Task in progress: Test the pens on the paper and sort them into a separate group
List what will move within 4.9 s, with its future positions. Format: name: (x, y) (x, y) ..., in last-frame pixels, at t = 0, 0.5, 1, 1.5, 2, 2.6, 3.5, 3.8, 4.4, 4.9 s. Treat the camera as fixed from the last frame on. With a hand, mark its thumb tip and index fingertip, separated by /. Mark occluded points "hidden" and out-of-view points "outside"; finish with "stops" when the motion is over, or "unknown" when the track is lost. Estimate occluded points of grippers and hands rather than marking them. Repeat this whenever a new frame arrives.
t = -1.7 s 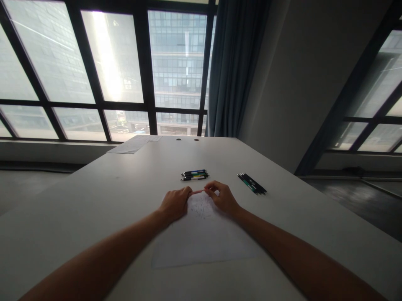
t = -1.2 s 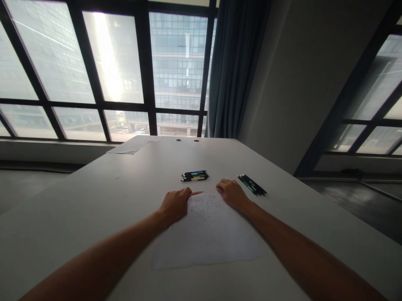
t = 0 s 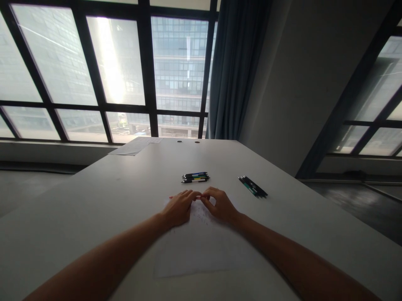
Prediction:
pink pen: (187, 197) (180, 198) (175, 202) (175, 202) (175, 199) (176, 197) (181, 192) (184, 196) stops
thin dark pen refill: hidden hidden (197, 199) (197, 199) (197, 197) (199, 196) (216, 196) stops
small pink pen tip: (203, 196) (204, 197) (214, 192) (216, 192) stops
left hand: (189, 205)/(202, 197) (196, 199)/(194, 202) (193, 201)/(196, 202) (192, 201)/(194, 203) (193, 198)/(193, 200) (196, 198)/(195, 198) (183, 200)/(198, 196) (184, 201)/(198, 195) (190, 196)/(196, 197) (195, 196)/(195, 198)
right hand: (202, 198)/(201, 200) (205, 199)/(203, 199) (215, 192)/(215, 192) (219, 189)/(217, 189) (219, 188)/(216, 187) (207, 195)/(205, 196) (222, 186)/(224, 188) (230, 183)/(229, 185) (216, 196)/(222, 198) (220, 198)/(220, 200)

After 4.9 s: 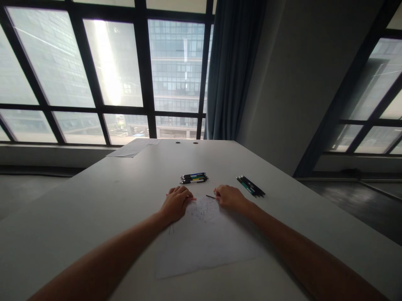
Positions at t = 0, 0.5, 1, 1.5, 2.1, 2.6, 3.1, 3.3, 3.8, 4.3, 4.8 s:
thin dark pen refill: (214, 197) (214, 186) (210, 189) (200, 192) (195, 188) (197, 193) (199, 198) (198, 198) (199, 199) (199, 199) hidden
left hand: (193, 197)/(193, 199) (186, 189)/(188, 190) (189, 192)/(190, 193) (192, 194)/(194, 194) (188, 192)/(192, 189) (195, 200)/(196, 202) stops
right hand: (218, 198)/(218, 200) (223, 186)/(220, 188) (218, 189)/(215, 191) (205, 194)/(204, 193) (216, 191)/(212, 190) (217, 191)/(214, 194) (207, 196)/(204, 197) (206, 198)/(204, 200) (206, 200)/(203, 203) (206, 199)/(203, 201) (200, 201)/(200, 202)

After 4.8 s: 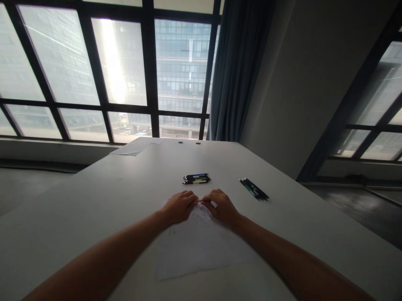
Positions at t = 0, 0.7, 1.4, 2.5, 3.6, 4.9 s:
small pink pen tip: hidden hidden (220, 192) (203, 198) (201, 200) (201, 201)
right hand: (203, 202)/(203, 203) (204, 201)/(203, 201) (221, 192)/(219, 192) (205, 199)/(203, 199) (203, 200)/(204, 204) (203, 202)/(203, 203)

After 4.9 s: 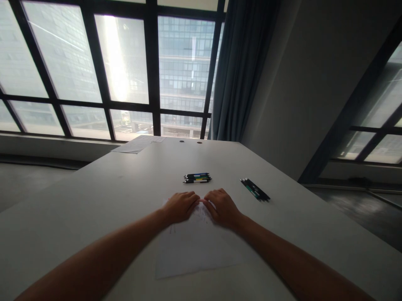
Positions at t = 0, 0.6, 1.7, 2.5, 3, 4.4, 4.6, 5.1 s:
pink pen: (187, 200) (187, 200) (212, 197) (229, 185) (234, 190) (211, 198) stops
small pink pen tip: (202, 201) (202, 201) hidden (212, 190) (219, 200) hidden hidden hidden
left hand: (199, 203)/(199, 203) (199, 203)/(199, 204) (202, 209)/(207, 209) (198, 206)/(200, 209) (198, 206)/(200, 208) (204, 214)/(210, 202) (206, 217)/(209, 207) (202, 210)/(210, 205)
right hand: (204, 201)/(204, 203) (203, 200)/(205, 205) (211, 198)/(203, 200) (217, 182)/(218, 188) (218, 198)/(222, 199) (211, 192)/(209, 182) stops

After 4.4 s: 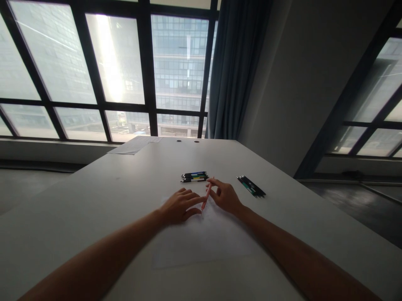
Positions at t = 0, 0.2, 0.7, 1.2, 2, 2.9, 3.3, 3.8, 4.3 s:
pink pen: (207, 196) (206, 198) (206, 198) (264, 177) (255, 185) stops
black and white pen: hidden hidden hidden hidden hidden (192, 183) (201, 185) (189, 190) (194, 193)
left hand: (201, 212)/(207, 200) (203, 215)/(206, 205) (199, 209)/(207, 203) (195, 202)/(195, 204) (195, 202)/(195, 206) (195, 202)/(195, 206) (193, 194)/(195, 189) (191, 191)/(193, 188) (194, 195)/(197, 191)
right hand: (208, 190)/(206, 181) (207, 191)/(204, 182) (209, 190)/(205, 181) (258, 176)/(258, 171) (240, 184)/(248, 182) (200, 184)/(200, 184) (201, 188)/(202, 189) (212, 182)/(212, 187) (202, 195)/(201, 198)

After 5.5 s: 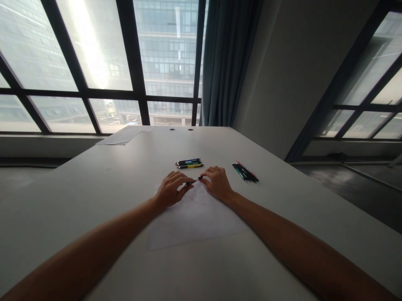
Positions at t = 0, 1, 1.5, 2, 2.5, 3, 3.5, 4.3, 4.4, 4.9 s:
black and white pen: (193, 181) (194, 183) (195, 183) (194, 178) (181, 177) (183, 182) (180, 183) stops
right hand: (201, 178)/(200, 177) (203, 174)/(204, 172) (204, 174)/(205, 172) (203, 173)/(205, 173) (197, 178)/(200, 185) (192, 185)/(193, 182) (194, 182)/(196, 182) (195, 182)/(195, 181) (195, 182)/(195, 182) (205, 173)/(203, 174)

